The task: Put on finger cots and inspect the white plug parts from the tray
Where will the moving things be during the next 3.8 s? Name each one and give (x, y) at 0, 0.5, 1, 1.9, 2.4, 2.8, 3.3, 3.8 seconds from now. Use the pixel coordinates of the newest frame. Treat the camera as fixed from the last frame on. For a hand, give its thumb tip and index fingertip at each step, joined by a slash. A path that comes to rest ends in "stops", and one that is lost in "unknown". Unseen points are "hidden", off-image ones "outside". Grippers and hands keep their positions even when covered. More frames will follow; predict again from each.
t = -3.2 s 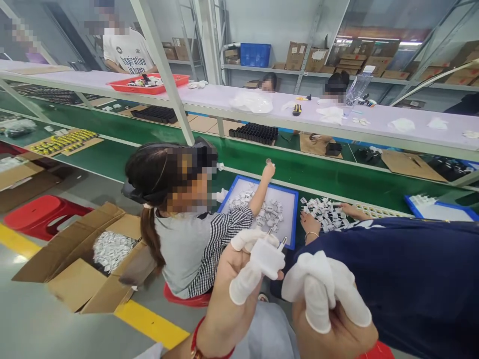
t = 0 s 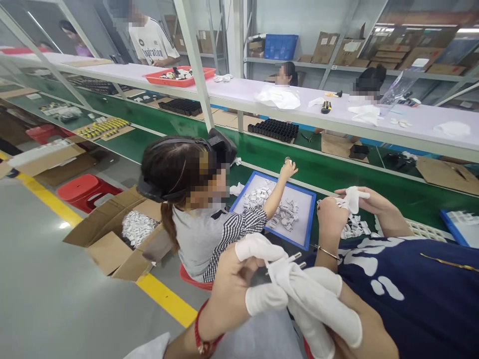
white two-pin plug: (278, 267) (268, 243) (285, 241) (294, 259) (289, 261) (288, 266) (257, 237) (270, 243)
white wiping cloth: (290, 279) (287, 266) (301, 260) (307, 255) (302, 254) (299, 266) (279, 267) (290, 261)
left hand: (289, 303)/(282, 253) (278, 255)/(269, 235) (288, 254)/(283, 224) (294, 245)/(297, 233) (291, 246)/(290, 242) (289, 244)/(293, 239) (268, 231)/(265, 223) (279, 231)/(277, 226)
right hand: (347, 191)/(340, 192) (343, 201)/(320, 213) (290, 283)/(293, 266) (309, 251)/(310, 236) (335, 226)/(326, 240) (327, 237)/(311, 238) (319, 230)/(297, 230) (329, 205)/(311, 217)

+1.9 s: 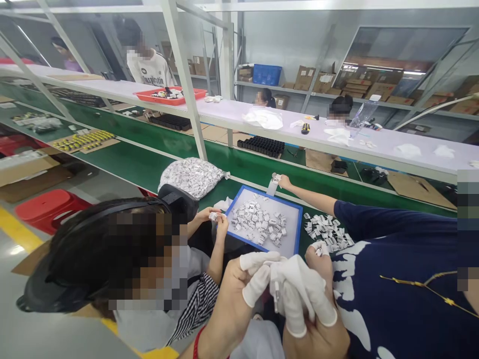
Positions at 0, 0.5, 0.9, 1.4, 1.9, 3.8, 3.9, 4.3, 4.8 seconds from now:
white two-pin plug: (276, 281) (271, 284) (269, 290) (237, 260) (251, 266) (264, 274) (260, 267) (269, 274) (266, 265)
white wiping cloth: (293, 274) (290, 274) (287, 287) (267, 290) (277, 283) hidden (304, 266) (294, 273) (306, 272)
left hand: (276, 266)/(279, 252) (272, 267)/(273, 262) (269, 266)/(275, 260) (248, 253)/(246, 244) (258, 253)/(259, 246) (274, 292)/(272, 269) (274, 282)/(265, 264) (286, 297)/(271, 264) (283, 285)/(270, 256)
right hand: (295, 270)/(296, 254) (320, 242)/(313, 256) (314, 254)/(299, 255) (305, 246)/(284, 247) (312, 221)/(297, 233) unknown

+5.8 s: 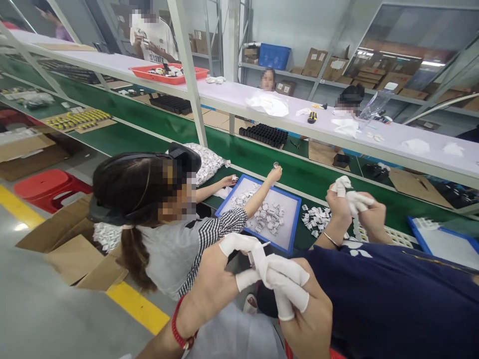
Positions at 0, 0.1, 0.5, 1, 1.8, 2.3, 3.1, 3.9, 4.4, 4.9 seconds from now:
white two-pin plug: (254, 259) (265, 267) (259, 269) (270, 273) (268, 278) (267, 274) (254, 270) (263, 283) (266, 285) (271, 288)
white wiping cloth: (268, 265) (280, 260) (336, 282) (289, 277) (284, 272) (284, 268) (327, 272) (287, 271) (290, 274) (285, 263)
left hand: (270, 272)/(263, 261) (272, 278)/(266, 262) (278, 291)/(252, 261) (282, 295)/(275, 271) (282, 294)/(284, 273) (281, 289)/(277, 273) (270, 300)/(249, 265) (277, 305)/(267, 276) (278, 303)/(272, 277) (279, 295)/(276, 285)
right hand: (355, 200)/(355, 195) (363, 199)/(365, 195) (356, 211)/(357, 209) (273, 284)/(273, 271) (275, 270)/(281, 274) (276, 268)/(281, 268) (336, 241)/(324, 233) (367, 191)/(362, 187) (363, 205)/(357, 198) (276, 258)/(274, 250)

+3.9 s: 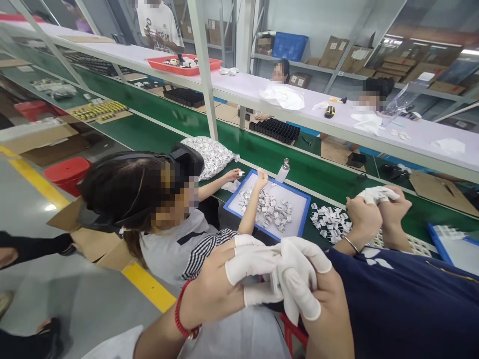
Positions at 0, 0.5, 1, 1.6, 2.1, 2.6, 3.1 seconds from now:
white two-pin plug: (274, 279) (277, 281) (282, 284) (272, 278) (278, 287) (272, 286) (280, 299)
white wiping cloth: (293, 268) (295, 272) (296, 261) (321, 283) (294, 268) (329, 256) (306, 267)
left hand: (288, 302)/(278, 272) (289, 301)/(283, 273) (290, 293)/(287, 282) (285, 324)/(267, 271) (291, 307)/(275, 289) (291, 340)/(273, 280) outside/(277, 273)
right hand: (386, 193)/(380, 189) (379, 208)/(374, 200) (286, 255)/(284, 246) (314, 284)/(318, 269) (280, 261)/(276, 251) (332, 238)/(320, 238) (293, 269)/(288, 263)

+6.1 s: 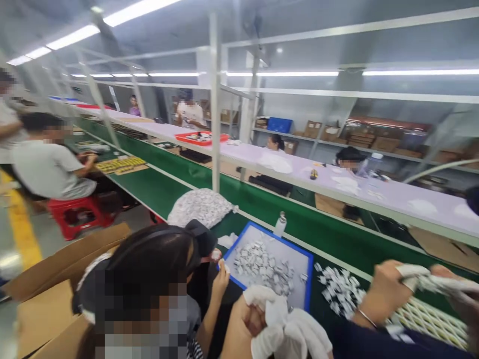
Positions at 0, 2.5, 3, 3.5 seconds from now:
white two-pin plug: hidden (276, 332) (258, 341) (265, 294)
white wiping cloth: (295, 332) (304, 325) outside outside
right hand: (396, 270)/(380, 273) (300, 331)/(295, 313) (413, 271)/(416, 269) (400, 281)/(400, 277)

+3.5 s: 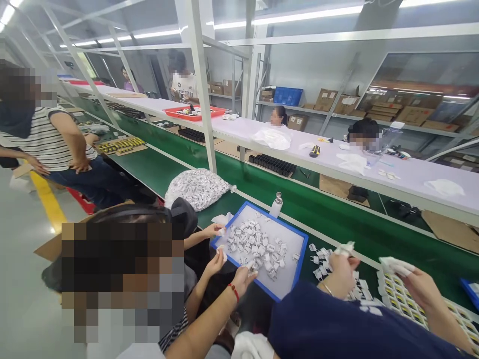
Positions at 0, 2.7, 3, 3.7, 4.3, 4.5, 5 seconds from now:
white wiping cloth: (251, 346) (271, 260) (247, 270) (235, 267) (238, 266) (238, 265) hidden
white two-pin plug: hidden (254, 244) (233, 262) (227, 263) (228, 253) (231, 253) (236, 264)
left hand: (254, 263)/(255, 264) (255, 255)/(254, 237) (241, 282)/(236, 245) (233, 283)/(228, 248) (239, 271)/(230, 238) (237, 268)/(232, 239) (234, 272)/(238, 252)
right hand: (394, 266)/(394, 263) (255, 273)/(264, 254) (246, 289)/(244, 269) (236, 267)/(230, 262) (237, 273)/(233, 267) (243, 272)/(236, 270) unknown

